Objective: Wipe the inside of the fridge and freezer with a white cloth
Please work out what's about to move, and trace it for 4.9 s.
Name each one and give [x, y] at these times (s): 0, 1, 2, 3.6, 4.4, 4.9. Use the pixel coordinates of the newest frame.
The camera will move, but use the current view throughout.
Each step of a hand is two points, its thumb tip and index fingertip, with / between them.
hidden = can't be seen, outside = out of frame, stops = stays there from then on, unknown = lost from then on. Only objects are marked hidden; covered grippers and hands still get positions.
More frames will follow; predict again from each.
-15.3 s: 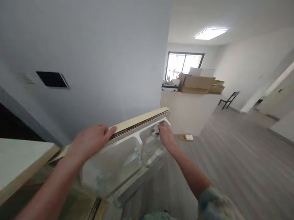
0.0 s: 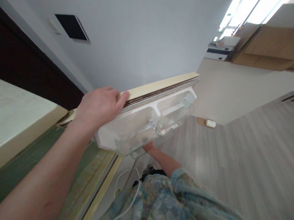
large white fridge door with shelves: [142, 124] [147, 125] [160, 114] hidden [80, 182] [73, 161]

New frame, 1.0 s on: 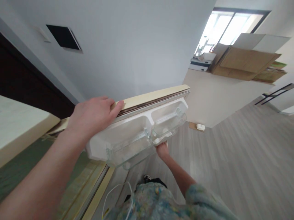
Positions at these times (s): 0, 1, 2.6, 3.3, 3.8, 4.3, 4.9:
large white fridge door with shelves: [140, 131] [153, 120] hidden [65, 203] [56, 178] stops

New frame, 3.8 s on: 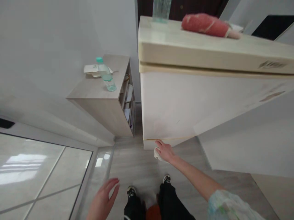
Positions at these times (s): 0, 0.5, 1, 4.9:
white cloth: [158, 154] [158, 146] [155, 144] hidden
freezer door with ribbed cream lining: [170, 144] [161, 141] [162, 141] hidden
left hand: [123, 176]/[123, 173] [149, 138]/[145, 135] [147, 137]/[143, 138] unknown
right hand: [157, 146]/[155, 140] [158, 144]/[156, 139] [156, 141]/[155, 138] unknown

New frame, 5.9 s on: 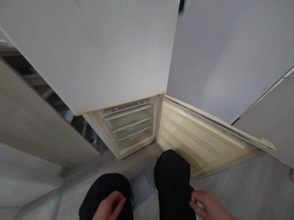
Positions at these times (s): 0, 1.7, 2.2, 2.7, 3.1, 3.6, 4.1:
white cloth: hidden hidden hidden [146, 134] [145, 126] [142, 129] [133, 135]
translucent freezer drawer: [133, 127] [133, 134] [133, 139] [132, 130] [128, 129] stops

